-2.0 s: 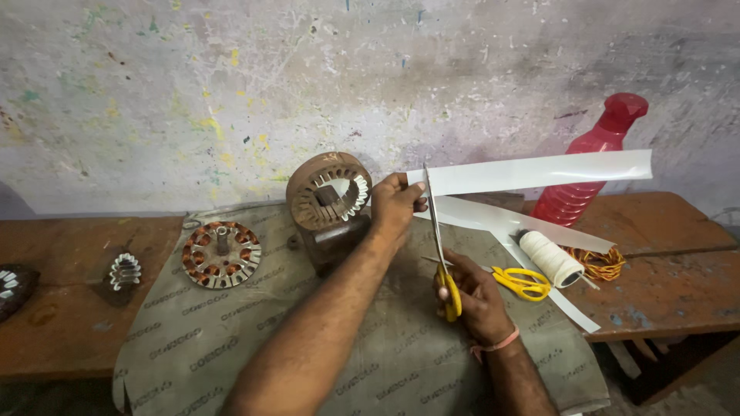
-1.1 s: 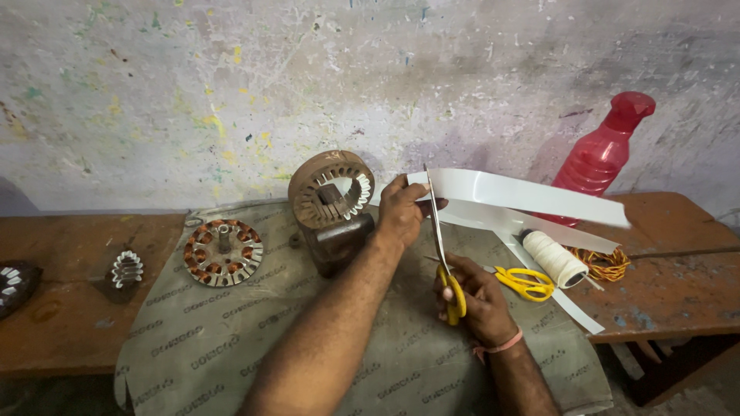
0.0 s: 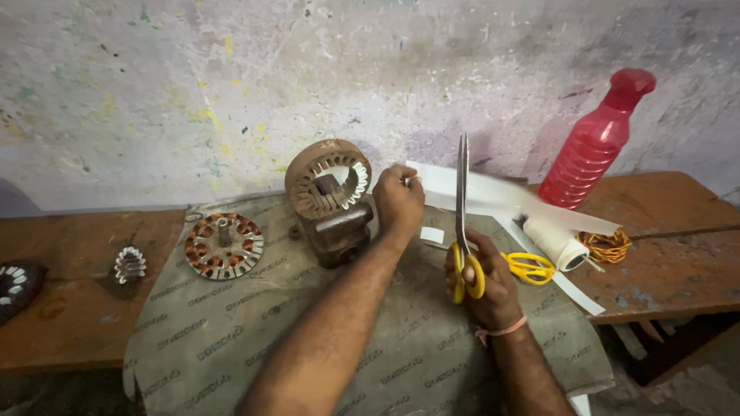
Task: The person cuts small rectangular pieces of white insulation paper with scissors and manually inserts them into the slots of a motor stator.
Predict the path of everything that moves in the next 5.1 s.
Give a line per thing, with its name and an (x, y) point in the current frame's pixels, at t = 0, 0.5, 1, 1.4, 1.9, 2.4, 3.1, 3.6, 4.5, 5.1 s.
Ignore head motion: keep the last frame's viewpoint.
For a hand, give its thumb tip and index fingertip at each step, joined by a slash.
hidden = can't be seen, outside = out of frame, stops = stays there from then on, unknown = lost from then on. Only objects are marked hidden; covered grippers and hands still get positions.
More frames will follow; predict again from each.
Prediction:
large yellow-handled scissors: (461, 233) (444, 237) (443, 235) (438, 237) (438, 238) (438, 239) (437, 243) (469, 229) (460, 233) (444, 235)
white insulation paper strip: (491, 198) (517, 132) (537, 148) (529, 150) (528, 150) (524, 152) (529, 159) (532, 211) (494, 231) (479, 136)
small white paper piece: hidden hidden hidden hidden hidden hidden hidden (407, 178) (406, 209) (406, 229)
left hand: (416, 178)/(413, 170) (423, 138)/(420, 134) (426, 163)/(424, 157) (423, 169)/(420, 163) (422, 170)/(419, 165) (421, 170)/(419, 167) (415, 166)/(418, 161) (416, 180)/(417, 180) (432, 168)/(424, 149) (420, 145)/(419, 133)
right hand: (469, 273)/(461, 231) (453, 281)/(442, 237) (446, 275)/(443, 235) (438, 274)/(441, 230) (438, 276)/(438, 232) (438, 277)/(440, 234) (440, 281)/(437, 239) (477, 264)/(473, 227) (467, 273)/(461, 228) (451, 280)/(443, 232)

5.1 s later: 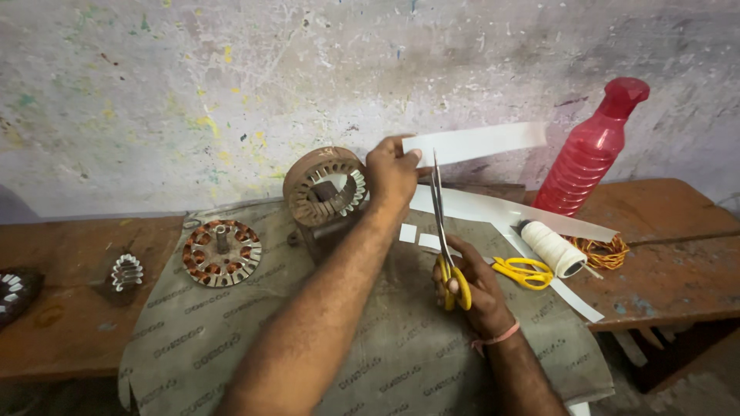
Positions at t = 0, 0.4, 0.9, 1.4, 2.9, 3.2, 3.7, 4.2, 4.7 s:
large yellow-handled scissors: (443, 240) (440, 241) (434, 244) (433, 245) (435, 246) (435, 246) (437, 249) (466, 242) (455, 245)
white insulation paper strip: (478, 142) (486, 151) (479, 155) (479, 157) (462, 156) (474, 162) (533, 112) (490, 226) (481, 207)
small white paper piece: hidden hidden hidden hidden hidden (403, 174) (403, 174) (411, 214) (418, 246)
left hand: (419, 150)/(418, 139) (420, 168)/(417, 160) (412, 172)/(410, 162) (411, 171)/(410, 164) (410, 167)/(409, 168) (405, 165)/(401, 167) (407, 166)/(406, 166) (413, 210)/(417, 207) (409, 211)/(408, 192)
right hand: (450, 286)/(443, 238) (444, 289)/(439, 239) (441, 291)/(436, 243) (438, 293)/(434, 244) (444, 295)/(438, 247) (447, 296)/(439, 249) (459, 297)/(442, 253) (490, 280)/(470, 239) (480, 282)/(459, 242)

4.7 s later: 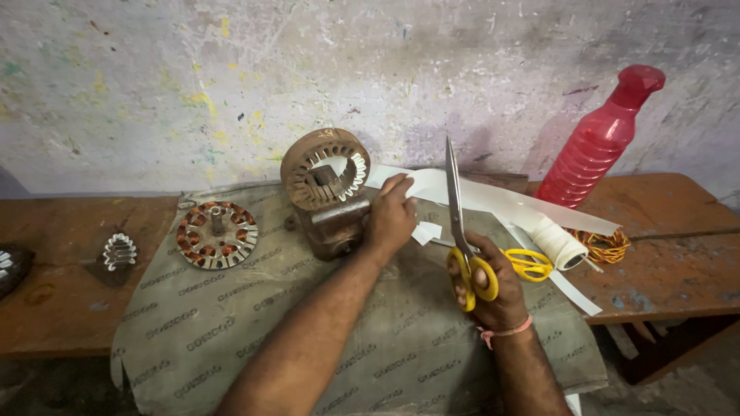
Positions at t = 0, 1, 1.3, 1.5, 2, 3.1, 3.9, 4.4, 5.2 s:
large yellow-handled scissors: (459, 236) (449, 235) (446, 235) (445, 235) (441, 236) (439, 236) (438, 238) (440, 239) (463, 236)
white insulation paper strip: (486, 198) (532, 136) (526, 145) (524, 152) (520, 153) (514, 148) (495, 152) (506, 157) (478, 229)
left hand: (412, 200)/(411, 180) (429, 146)/(425, 136) (427, 155)/(424, 145) (423, 158)/(421, 148) (424, 166)/(417, 155) (421, 166)/(415, 157) (418, 161)/(418, 155) (419, 158)/(421, 157) (406, 189)/(411, 214)
right hand: (483, 275)/(462, 234) (458, 286)/(448, 232) (451, 288)/(445, 236) (452, 287)/(444, 235) (445, 287)/(441, 235) (444, 287)/(439, 236) (443, 287)/(442, 241) (450, 289)/(444, 242) (480, 268)/(467, 234)

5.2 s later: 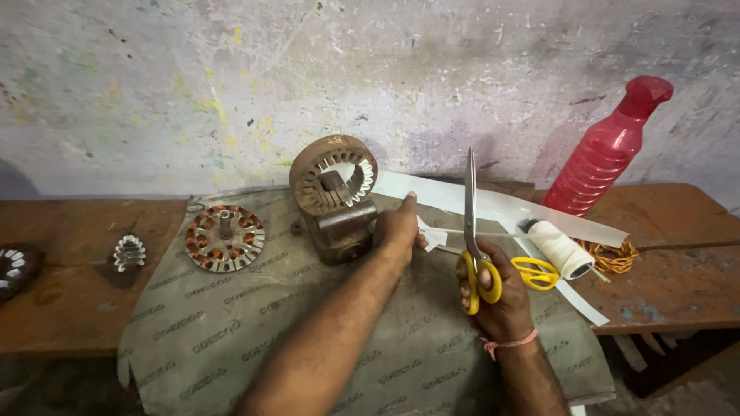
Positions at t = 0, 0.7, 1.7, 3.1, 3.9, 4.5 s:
large yellow-handled scissors: (471, 242) (469, 240) (452, 243) stops
white insulation paper strip: (486, 235) (506, 175) (522, 155) (516, 158) (532, 165) (514, 183)
left hand: (414, 194)/(418, 218) (440, 180)/(433, 170) (438, 166)/(434, 151) (435, 172)/(431, 165) (434, 165)/(435, 160) (435, 166)/(432, 163)
right hand: (487, 274)/(474, 240) (483, 290)/(473, 240) (453, 294)/(453, 240) (453, 294)/(450, 244) stops

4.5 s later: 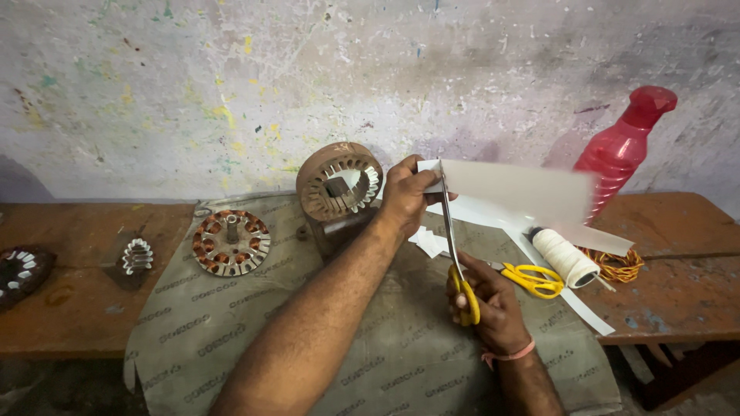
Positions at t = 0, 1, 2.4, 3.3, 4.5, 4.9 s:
large yellow-handled scissors: (453, 250) (473, 246) (456, 248) stops
white insulation paper strip: (517, 188) (484, 202) (509, 171) (511, 173) (509, 179) (504, 180)
small white paper piece: (430, 174) hidden (428, 240) stops
left hand: (438, 171)/(436, 169) (431, 212)/(431, 213) (442, 182)/(437, 171) (443, 182)/(441, 173) (434, 176)/(431, 174) (436, 175)/(433, 175)
right hand: (459, 300)/(455, 253) (483, 288)/(477, 247) (458, 301)/(456, 247) (457, 301)/(455, 247) (459, 302)/(454, 252) (461, 301)/(456, 254)

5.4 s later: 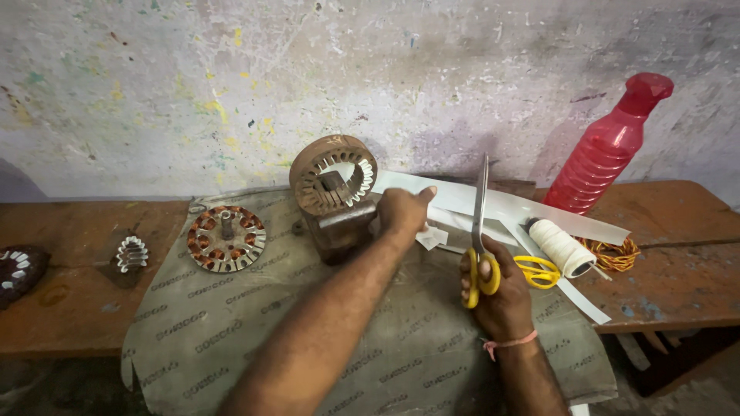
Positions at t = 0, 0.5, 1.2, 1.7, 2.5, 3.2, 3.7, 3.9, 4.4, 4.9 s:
large yellow-handled scissors: (478, 239) (475, 240) (445, 207) (444, 190) (443, 188) (444, 189) (445, 189) (445, 189) (442, 189) (440, 192)
white insulation paper strip: (467, 222) (464, 226) (476, 98) (485, 105) (485, 123) (484, 121) (484, 120) (480, 119) (472, 118) (474, 130)
left hand: (435, 187)/(423, 206) (421, 209)/(421, 216) (416, 118)/(413, 108) (434, 115)/(431, 105) (433, 132)/(430, 122) (434, 132)/(431, 125) (433, 131)/(432, 125) (433, 132)/(431, 125) (431, 125)/(427, 132) (424, 124)/(423, 124)
right hand: (487, 263)/(479, 236) (486, 269)/(477, 237) (447, 250)/(446, 198) (441, 233)/(443, 184) (441, 234)/(444, 186) (442, 235)/(445, 187) (444, 235)/(444, 187) (444, 235)/(446, 188) (442, 235)/(444, 190) (444, 238)/(441, 193)

